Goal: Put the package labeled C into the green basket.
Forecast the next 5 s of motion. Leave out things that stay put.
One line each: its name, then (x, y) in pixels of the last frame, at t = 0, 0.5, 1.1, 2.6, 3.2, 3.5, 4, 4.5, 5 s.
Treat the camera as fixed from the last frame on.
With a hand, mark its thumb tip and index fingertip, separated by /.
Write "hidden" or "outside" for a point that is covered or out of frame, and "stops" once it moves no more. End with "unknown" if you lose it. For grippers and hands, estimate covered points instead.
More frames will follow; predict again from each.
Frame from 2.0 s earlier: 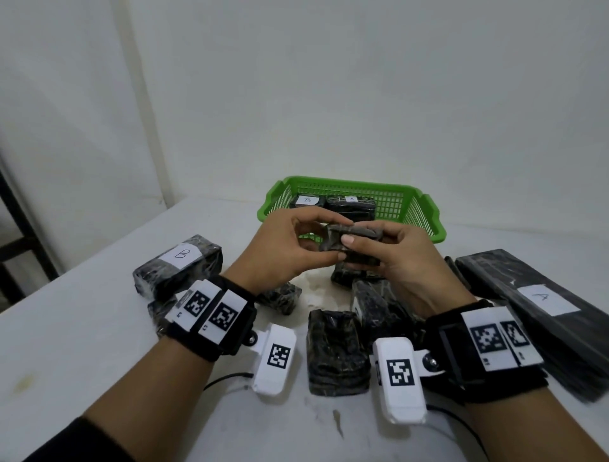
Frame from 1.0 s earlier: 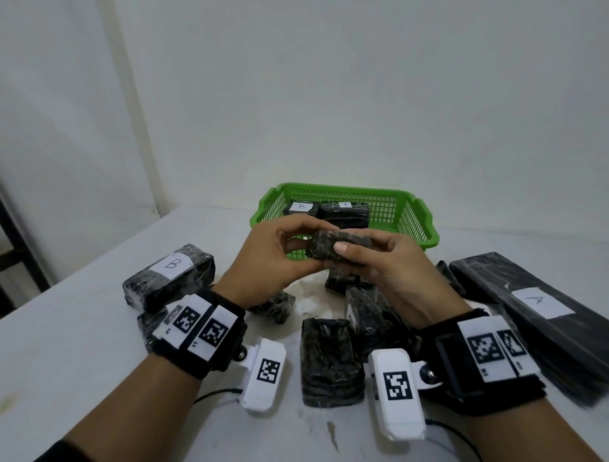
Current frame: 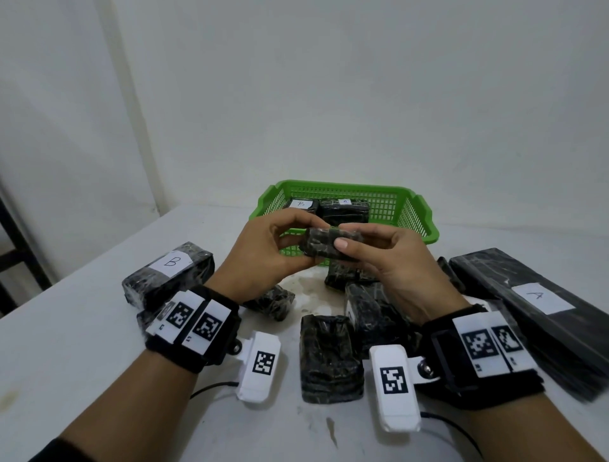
small black package labeled B: (330, 243) (337, 246) (335, 249) (320, 232) (325, 238) (326, 241) (331, 229) (321, 236) (328, 249)
left hand: (321, 262)/(322, 227) (328, 265)/(331, 228) (328, 263)/(333, 228) (320, 250)/(319, 223) (327, 254)/(327, 227) (326, 256)/(328, 229) (314, 247)/(321, 208) (324, 252)/(320, 209) (327, 257)/(326, 231)
right hand: (342, 244)/(342, 227) (336, 243)/(335, 237) (335, 245)/(337, 236) (354, 217)/(340, 218) (334, 238)/(329, 229) (333, 246)/(331, 227) (331, 252)/(343, 214) (337, 231)/(330, 224) (330, 248)/(322, 232)

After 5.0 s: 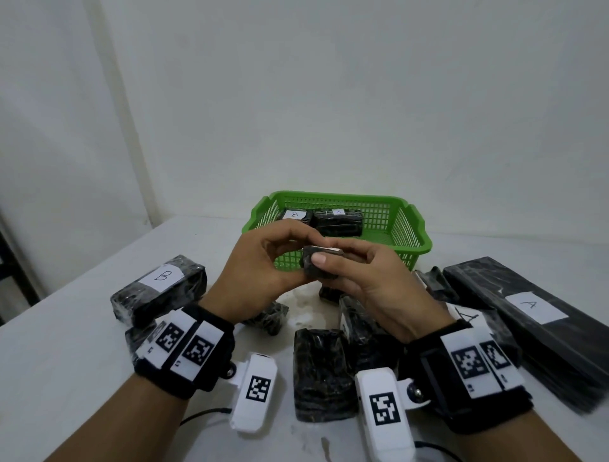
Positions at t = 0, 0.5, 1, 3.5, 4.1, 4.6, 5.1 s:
small black package labeled B: (321, 262) (316, 255) (327, 250) (288, 235) stops
left hand: (320, 270)/(318, 244) (320, 261)/(317, 243) (311, 252)/(315, 225) (263, 211)/(263, 215) (261, 210)/(262, 215) (266, 206)/(262, 212) (294, 206)/(297, 191)
right hand: (323, 261)/(315, 244) (314, 261)/(322, 236) (343, 257)/(335, 241) (295, 219)/(299, 221) (285, 240)/(293, 236) (292, 223)/(304, 227) (321, 218)/(338, 195)

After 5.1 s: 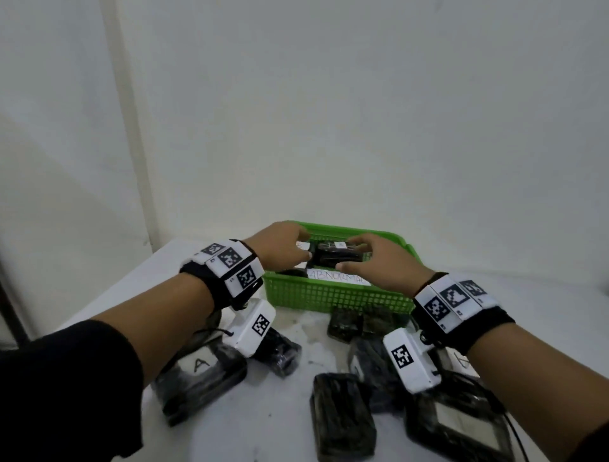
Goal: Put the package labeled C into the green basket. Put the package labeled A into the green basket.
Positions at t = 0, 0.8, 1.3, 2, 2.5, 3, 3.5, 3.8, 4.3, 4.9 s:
squarish black wrapped package labeled A: (375, 371) (377, 366) (378, 330) (367, 289) (369, 294) (370, 303) (369, 306) (370, 306) (369, 298) (371, 306)
left hand: (308, 250)/(308, 233) (356, 371)/(382, 331) (375, 327)/(370, 296) (359, 288)/(359, 284) (359, 291)/(355, 284) (365, 312)/(357, 280) (366, 301)/(364, 288) (366, 302)/(366, 289) (368, 313)/(359, 282) (356, 301)/(355, 278)
right hand: (335, 264)/(347, 239) (378, 389)/(387, 343) (399, 335)/(396, 300) (374, 297)/(378, 278) (383, 309)/(385, 280) (386, 308)/(378, 281) (376, 310)/(379, 284) (381, 305)/(372, 290) (384, 308)/(380, 279) (379, 304)/(379, 289)

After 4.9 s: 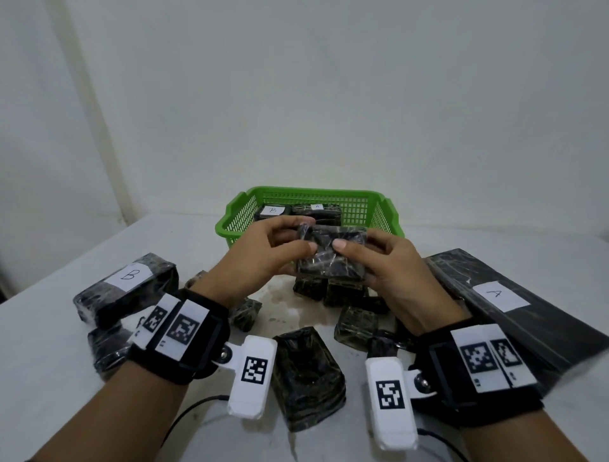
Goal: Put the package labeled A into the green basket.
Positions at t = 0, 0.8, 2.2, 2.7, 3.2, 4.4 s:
squarish black wrapped package labeled A: (332, 252) (326, 245) (329, 256) (329, 233) (323, 237) (333, 246)
left hand: (312, 246)/(314, 223) (312, 265)/(312, 220) (310, 239)/(313, 223) (315, 234)/(321, 221) (315, 245)/(319, 219) (325, 241)/(333, 231)
right hand: (335, 244)/(341, 234) (344, 241)/(329, 242) (335, 263)/(330, 230) (344, 242)/(336, 228) (332, 254)/(337, 220) (342, 246)/(335, 231)

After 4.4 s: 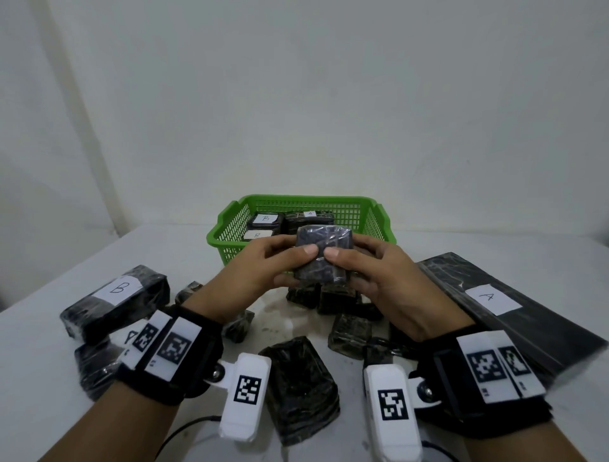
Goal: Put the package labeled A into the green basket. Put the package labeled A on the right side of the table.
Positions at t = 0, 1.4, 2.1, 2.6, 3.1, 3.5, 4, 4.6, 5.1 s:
squarish black wrapped package labeled A: (324, 253) (293, 209) (255, 236) (246, 238) stops
flat rectangular black package labeled A: (102, 363) (102, 363) (102, 363) (102, 363) (102, 363) (102, 363) (61, 357) (153, 241) (279, 220)
left hand: (314, 249)/(323, 239) (231, 200)/(212, 193) (230, 223)/(233, 225) (232, 218)/(230, 228) (221, 211)/(212, 193) (149, 300)/(151, 263) (130, 377)/(127, 350) (210, 261)/(222, 232) (285, 240)/(286, 225)
right hand: (332, 254)/(326, 238) (295, 200)/(315, 195) (257, 232)/(269, 244) (252, 232)/(262, 240) (254, 229)/(275, 209) (154, 328)/(169, 262) (156, 362)/(152, 325) (233, 234)/(253, 218) (309, 236)/(324, 220)

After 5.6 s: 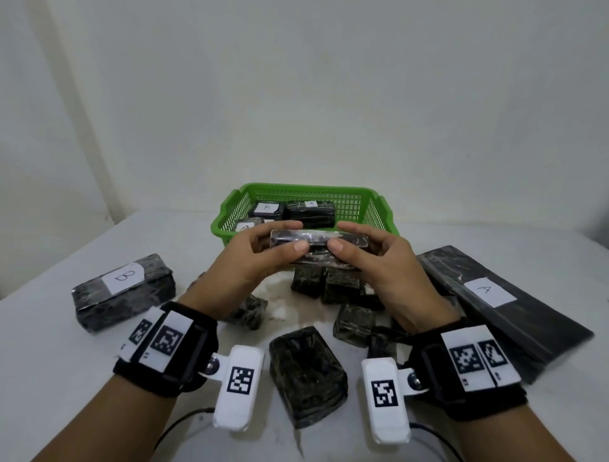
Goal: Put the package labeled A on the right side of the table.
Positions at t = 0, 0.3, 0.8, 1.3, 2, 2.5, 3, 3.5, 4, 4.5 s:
flat rectangular black package labeled A: (319, 246) (314, 243) (320, 253) (325, 264) (323, 259) (324, 258) (323, 254) (318, 264) (317, 252) (317, 243)
left hand: (307, 252)/(303, 227) (295, 244)/(300, 231) (306, 281)/(301, 227) (309, 255)/(311, 246) (304, 263)/(304, 234) (305, 255)/(300, 233) (305, 260)/(301, 228) (303, 254)/(307, 242) (298, 257)/(298, 230) (291, 272)/(293, 235)
right hand: (334, 242)/(334, 219) (330, 258)/(335, 227) (335, 251)/(325, 242) (332, 250)/(330, 241) (330, 261)/(330, 234) (341, 261)/(334, 234) (340, 268)/(342, 230) (335, 266)/(331, 245) (333, 264)/(338, 236) (347, 237)/(324, 231)

